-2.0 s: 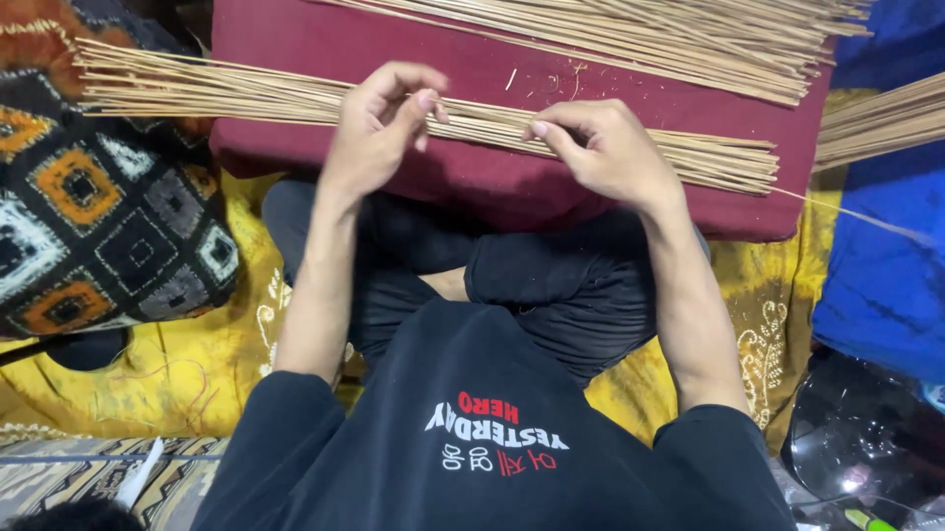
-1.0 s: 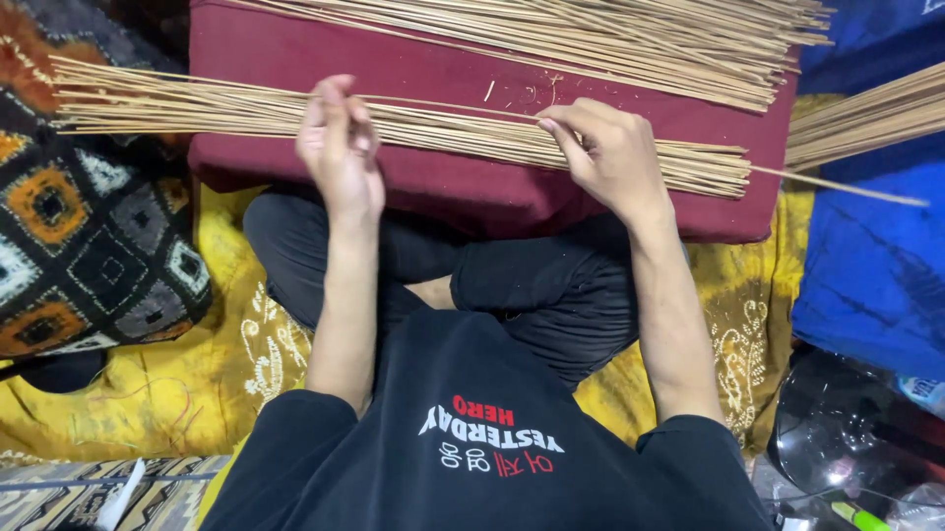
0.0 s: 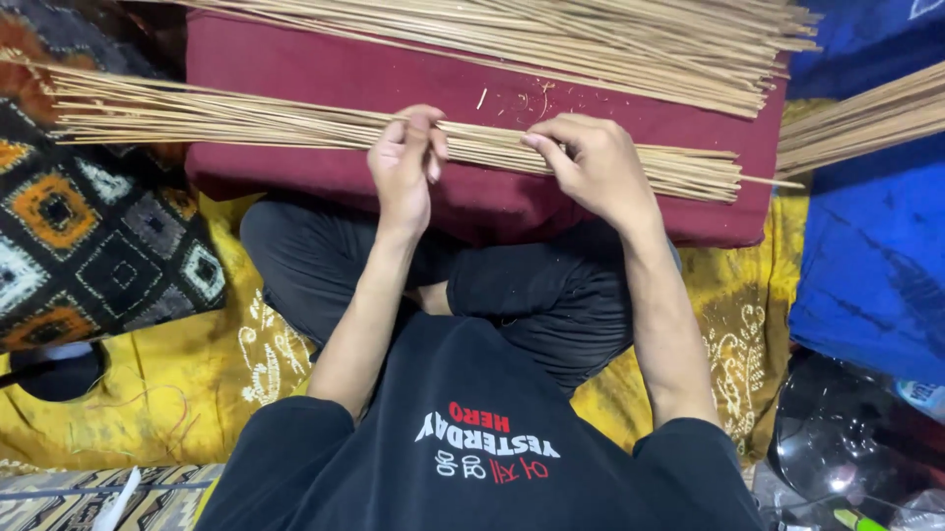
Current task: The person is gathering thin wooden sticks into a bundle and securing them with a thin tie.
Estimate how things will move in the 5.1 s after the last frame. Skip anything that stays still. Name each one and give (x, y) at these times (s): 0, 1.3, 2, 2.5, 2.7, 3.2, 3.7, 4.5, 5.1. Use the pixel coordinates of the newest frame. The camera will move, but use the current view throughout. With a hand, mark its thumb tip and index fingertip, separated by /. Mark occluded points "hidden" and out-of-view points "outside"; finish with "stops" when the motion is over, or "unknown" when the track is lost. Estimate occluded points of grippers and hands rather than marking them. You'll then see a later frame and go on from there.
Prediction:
thin wooden stick: (402, 122) (292, 98) (253, 106) (234, 126) (237, 115) (238, 104) (240, 87) (310, 80) (333, 95)
left hand: (416, 116)/(437, 115) (457, 124)/(474, 129) (452, 122)/(473, 124) (479, 136)/(497, 136) (461, 124)/(480, 124) (469, 116)/(492, 119) (492, 132)/(511, 130) (419, 92)/(452, 70) (461, 110)/(460, 102)
right hand: (534, 143)/(524, 144) (524, 148)/(513, 149) (533, 142)/(523, 142) (525, 144)/(520, 144) (533, 138)/(522, 136) (534, 127)/(525, 138) (527, 138)/(532, 132) (647, 77)/(631, 107) (544, 134)/(544, 123)

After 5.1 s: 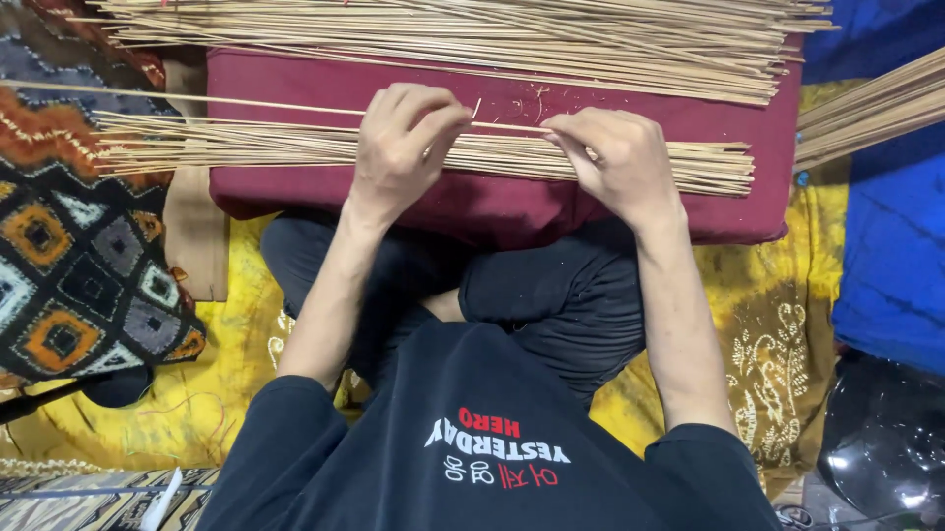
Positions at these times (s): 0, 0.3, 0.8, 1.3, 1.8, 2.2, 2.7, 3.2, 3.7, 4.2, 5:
thin wooden stick: (347, 112) (405, 137) hidden hidden hidden hidden hidden hidden hidden hidden hidden
thin wooden stick: hidden hidden hidden hidden hidden (427, 60) (361, 56) (337, 97) (316, 97) (315, 111) (319, 108)
left hand: (468, 118)/(465, 110) (471, 139)/(487, 131) (486, 148)/(497, 146) (491, 147)/(497, 151) (492, 69)/(498, 67) (498, 59)/(505, 59) (509, 63)/(509, 64) (530, 95)/(529, 89) (498, 105)/(504, 94) (506, 115)/(516, 104) (527, 128)/(539, 115)
right hand: (551, 135)/(551, 125) (554, 144)/(547, 135) (583, 154)/(590, 149) (583, 157)/(587, 155) (604, 85)/(606, 83) (602, 77)/(605, 74) (615, 89)/(602, 71) (561, 111)/(547, 90) (577, 102)/(584, 94) (588, 112)/(577, 105) (593, 122)/(568, 138)

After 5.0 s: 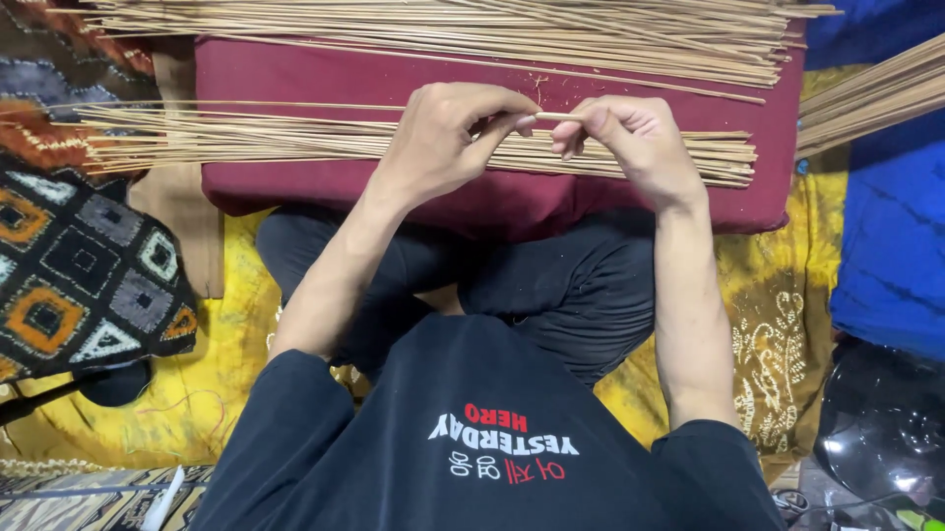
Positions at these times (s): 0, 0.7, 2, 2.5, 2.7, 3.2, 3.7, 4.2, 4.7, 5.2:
thin wooden stick: (303, 103) (299, 103) (330, 149) (361, 140) (383, 151) (416, 131) (440, 129) (440, 129) (444, 128) (435, 130)
left hand: (519, 123)/(531, 109) (518, 123)/(526, 120) (467, 136)/(464, 144) (467, 128)/(467, 130) (488, 148)/(499, 142) (451, 130)/(473, 121) (478, 136)/(453, 137) (483, 133)/(451, 137) (490, 131)/(452, 131) (498, 133)/(485, 131)
right hand: (586, 115)/(561, 132) (577, 119)/(558, 130) (555, 124)/(573, 124) (552, 125)/(574, 134) (533, 139)/(542, 141) (549, 129)/(548, 129) (555, 129)/(554, 131) (554, 128)/(553, 129) (553, 123)/(554, 127) (546, 131)/(545, 128)

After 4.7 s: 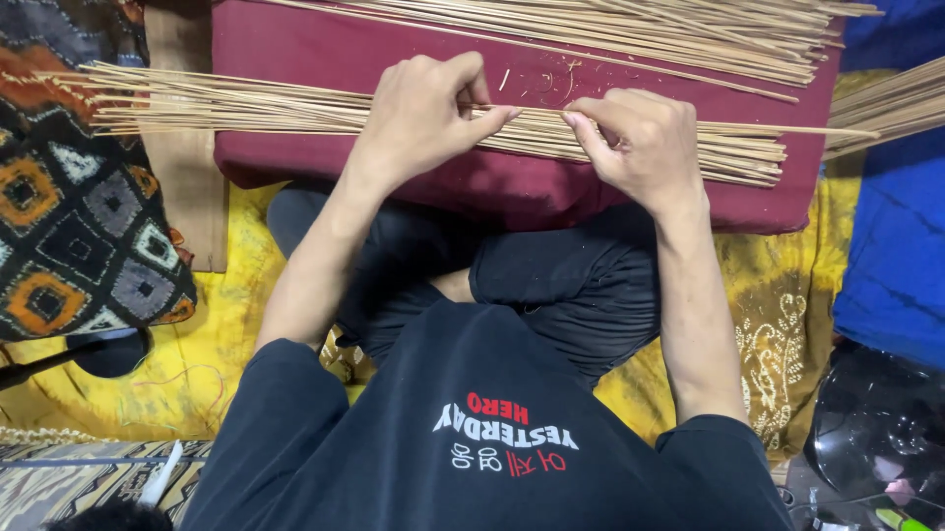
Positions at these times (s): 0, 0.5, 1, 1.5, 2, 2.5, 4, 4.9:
thin wooden stick: (461, 106) (452, 108) (453, 105) (453, 108) (443, 106) (431, 99) (475, 113) (565, 137)
left hand: (509, 112)/(469, 110) (519, 115)/(504, 112) (510, 114)/(488, 114) (532, 118)/(492, 116) (522, 108)/(486, 111) (537, 93)/(500, 93) (502, 122)/(502, 135) (498, 145)/(508, 152)
right hand: (575, 109)/(575, 113) (567, 116)/(566, 113) (565, 112)/(565, 106) (559, 114)/(557, 107) (570, 112)/(568, 95) (579, 99)/(582, 98) (548, 118)/(548, 116) (543, 137)/(548, 145)

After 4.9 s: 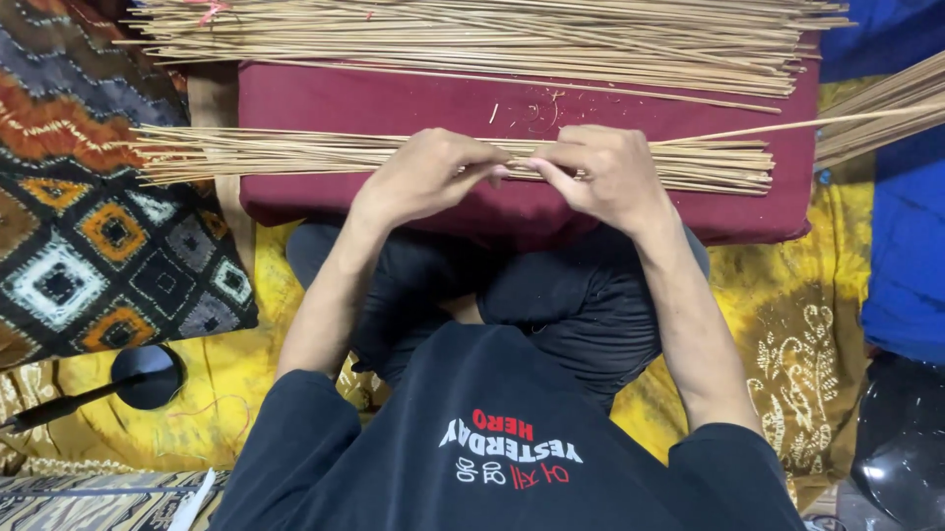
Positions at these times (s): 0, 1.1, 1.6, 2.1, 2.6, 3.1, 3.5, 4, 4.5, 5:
thin wooden stick: (554, 158) (652, 158) (685, 172) (705, 166) (701, 166) (706, 170) (706, 174) (642, 157) (558, 148) (460, 127)
left hand: (492, 170)/(501, 176) (487, 155)/(492, 163) (474, 157)/(481, 163) (490, 163)/(492, 170) (451, 135)/(460, 138) (467, 145)/(476, 153) (400, 113)/(415, 97) (426, 118)/(448, 116) (461, 127)/(480, 127) (440, 121)/(457, 114)
right hand: (534, 159)/(540, 166) (536, 160)/(528, 157) (538, 164)/(531, 167) (532, 165)/(528, 169) (549, 148)/(542, 148) (535, 155)/(531, 158) (534, 146)/(528, 142) (540, 143)/(527, 133) (535, 146)/(522, 147) (545, 142)/(532, 142)

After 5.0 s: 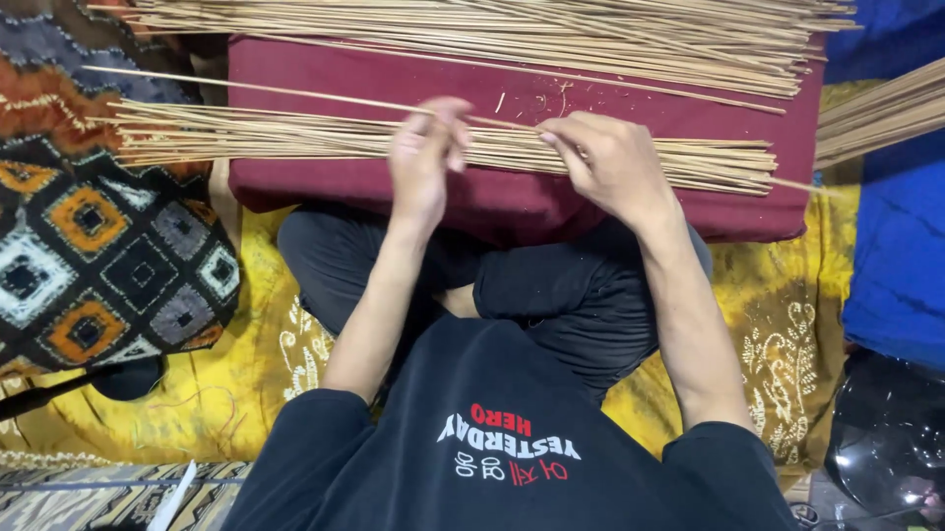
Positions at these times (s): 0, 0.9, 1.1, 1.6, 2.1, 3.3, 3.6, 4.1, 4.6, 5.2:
thin wooden stick: (465, 118) (453, 117) (456, 116) (496, 118) (546, 123) (566, 120) (567, 121) (538, 116) (540, 119) (510, 112)
left hand: (444, 111)/(462, 104) (475, 128)/(479, 111) (470, 127)/(469, 113) (468, 133)/(472, 120) (463, 122)/(470, 115) (474, 118)/(476, 112) (478, 118)/(475, 115) (472, 117)/(480, 106) (477, 118)/(470, 121) (492, 107)/(497, 104)
right hand: (552, 136)/(538, 135) (551, 132)/(543, 134) (552, 134)/(547, 125) (559, 127)/(552, 119) (567, 117)/(557, 113) (573, 111)/(560, 106) (570, 114)/(558, 108) (576, 125)/(566, 114) stops

